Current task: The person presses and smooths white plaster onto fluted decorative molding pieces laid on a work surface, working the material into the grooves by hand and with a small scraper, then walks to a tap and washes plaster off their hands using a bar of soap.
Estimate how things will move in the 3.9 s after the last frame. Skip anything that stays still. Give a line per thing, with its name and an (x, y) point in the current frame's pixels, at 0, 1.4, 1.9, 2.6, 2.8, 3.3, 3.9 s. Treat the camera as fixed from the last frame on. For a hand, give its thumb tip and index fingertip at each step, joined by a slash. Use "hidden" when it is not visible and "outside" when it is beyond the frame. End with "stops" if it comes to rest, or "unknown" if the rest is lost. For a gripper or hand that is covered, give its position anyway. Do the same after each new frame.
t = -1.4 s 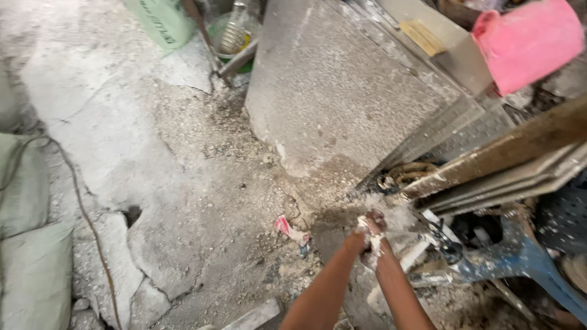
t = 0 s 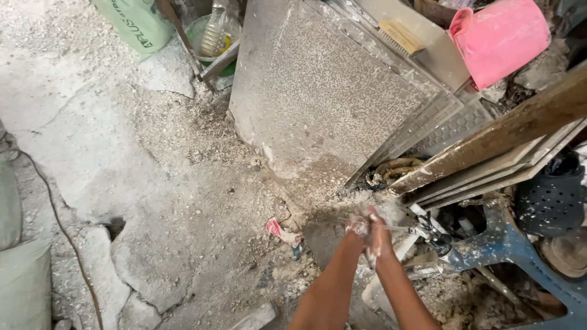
left hand: (365, 204)/(364, 207) (377, 216)/(380, 222) (372, 207)/(363, 203) (370, 238)/(365, 225) (396, 253)/(371, 243) (385, 211)/(386, 217) (360, 211)/(381, 213)
right hand: (369, 207)/(361, 207) (357, 203)/(345, 207) (358, 227)/(360, 227) (352, 190)/(348, 203) (335, 197)/(331, 208) (363, 198)/(351, 206) (378, 199)/(363, 191)

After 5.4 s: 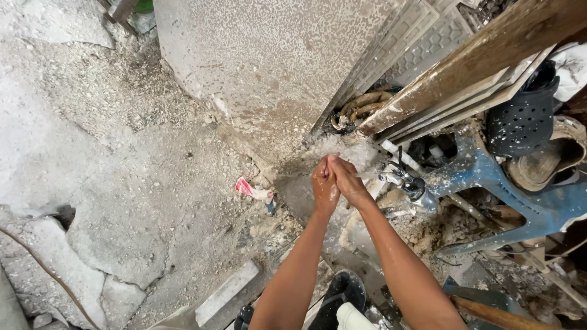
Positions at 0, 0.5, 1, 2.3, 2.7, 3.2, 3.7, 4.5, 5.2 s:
red plastic scraper: (251, 192) (251, 192) (251, 192) (251, 192) (251, 192) (251, 192) (261, 196) (332, 189) (333, 184)
left hand: (336, 157)/(340, 151) (347, 168)/(354, 155) (341, 187)/(347, 160) (345, 192)/(351, 160) (345, 192)/(349, 164) (249, 195)/(258, 172) (255, 195)/(258, 185) (341, 178)/(342, 181) (336, 173)/(343, 166)
right hand: (331, 154)/(328, 171) (317, 179)/(313, 180) (323, 167)/(321, 162) (340, 149)/(334, 155) (342, 152)/(336, 156) (340, 171)/(336, 174) (335, 186)/(331, 188) (331, 196)/(335, 194) (333, 193)/(334, 193)

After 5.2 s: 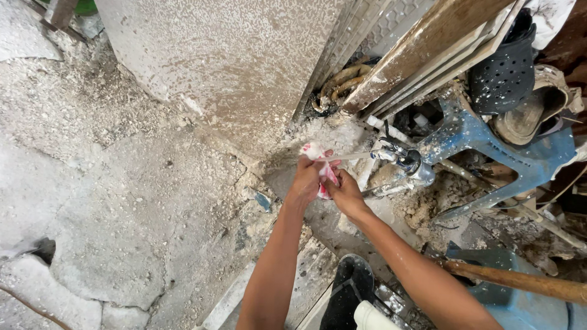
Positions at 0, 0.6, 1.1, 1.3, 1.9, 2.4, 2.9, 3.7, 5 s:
red plastic scraper: (322, 169) (318, 172) (316, 174) (321, 166) (349, 97) (354, 90) (332, 143) (334, 135) (356, 137)
left hand: (323, 157)/(329, 148) (309, 145)/(320, 149) (300, 144)/(316, 145) (319, 148)/(328, 146) (345, 95)/(337, 67) (349, 102)/(343, 76) (325, 137)/(307, 111) (298, 149)/(291, 152) (360, 159)/(346, 120)
right hand: (323, 178)/(324, 177) (319, 183)/(320, 178) (317, 187)/(316, 180) (324, 178)/(322, 176) (355, 141)/(345, 129) (354, 148)/(348, 149) (337, 167)/(347, 160) (330, 153)/(323, 152) (348, 178)/(346, 165)

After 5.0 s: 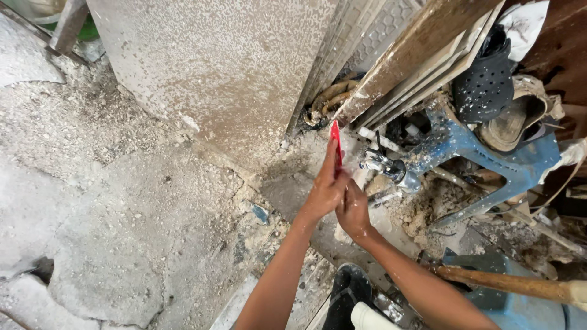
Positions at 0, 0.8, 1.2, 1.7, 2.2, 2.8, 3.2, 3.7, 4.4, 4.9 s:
red plastic scraper: (337, 149) (338, 133) (338, 126) (321, 134) (344, 121) (322, 164) (326, 167) (325, 180) (337, 213) (331, 209)
blue plastic scraper: (260, 213) (260, 213) (260, 213) (260, 213) (260, 213) (260, 213) (260, 213) (260, 213) (260, 213) (248, 210)
left hand: (349, 169)/(334, 132) (339, 111)/(335, 84) (345, 167)/(339, 122) (326, 136)/(312, 110) (345, 158)/(339, 114) (301, 161)/(303, 148) (301, 160)/(307, 158) (319, 163)/(304, 144) (328, 167)/(317, 147) (265, 207)/(257, 204)
right hand: (339, 188)/(337, 176) (335, 154)/(326, 145) (335, 185)/(320, 182) (336, 172)/(321, 170) (343, 174)/(324, 174) (340, 162)/(342, 160) (333, 170)/(334, 163) (331, 158)/(322, 164) (331, 181)/(327, 177) (327, 206)/(317, 205)

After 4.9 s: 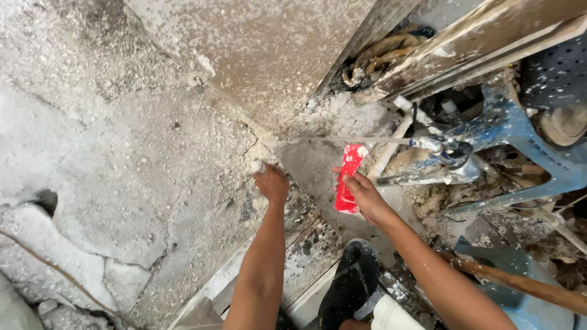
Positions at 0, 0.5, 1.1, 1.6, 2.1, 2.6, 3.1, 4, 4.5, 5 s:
red plastic scraper: (349, 179) (354, 176) (360, 183) (345, 199) (366, 189) (368, 193) (364, 192) (376, 157) (380, 116) (366, 138)
blue plastic scraper: (260, 167) (291, 135) (394, 46) (364, 113) (355, 76) hidden hidden (362, 132) (350, 111) (352, 126)
left hand: (277, 166)/(269, 162) (295, 137)/(284, 121) (387, 99)/(380, 40) (374, 130)/(350, 106) (356, 98)/(353, 78) (386, 89)/(378, 50) (387, 83)/(374, 64) (346, 122)/(344, 113) (354, 118)/(350, 119) (362, 127)/(352, 113)
right hand: (346, 175)/(335, 171) (350, 175)/(340, 171) (357, 183)/(351, 188) (340, 177)/(336, 178) (358, 173)/(342, 178) (357, 180)/(346, 180) (354, 182)/(349, 185) (371, 136)/(365, 140) (366, 116)/(363, 109) (357, 141)/(354, 143)

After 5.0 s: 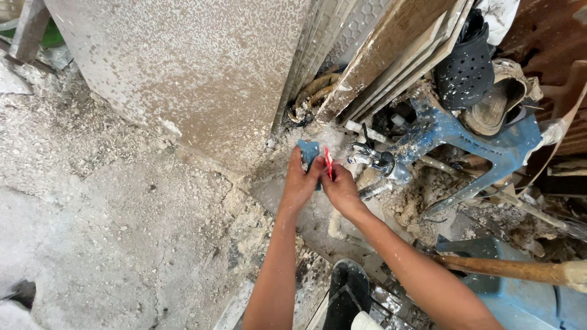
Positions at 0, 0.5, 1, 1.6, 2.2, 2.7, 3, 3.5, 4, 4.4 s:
red plastic scraper: (328, 165) (324, 171) (336, 173) (339, 178) (325, 193) (327, 200) (324, 201) (319, 174) (315, 145) hidden
blue plastic scraper: (310, 158) (312, 176) (316, 164) (303, 115) (303, 156) (305, 157) (307, 158) (319, 157) (311, 152) (301, 149)
left hand: (318, 157)/(308, 146) (302, 145)/(306, 136) (318, 154)/(313, 141) (306, 120)/(301, 104) (305, 161)/(289, 141) (320, 178)/(321, 166) (305, 166)/(304, 155) (324, 163)/(307, 142) stops
right hand: (321, 170)/(319, 172) (315, 175)/(315, 168) (321, 174)/(317, 172) (328, 173)/(323, 169) (317, 181)/(309, 175) (318, 189)/(312, 168) (314, 196)/(308, 176) (327, 163)/(310, 165) (323, 155)/(304, 152) (332, 150)/(309, 145)

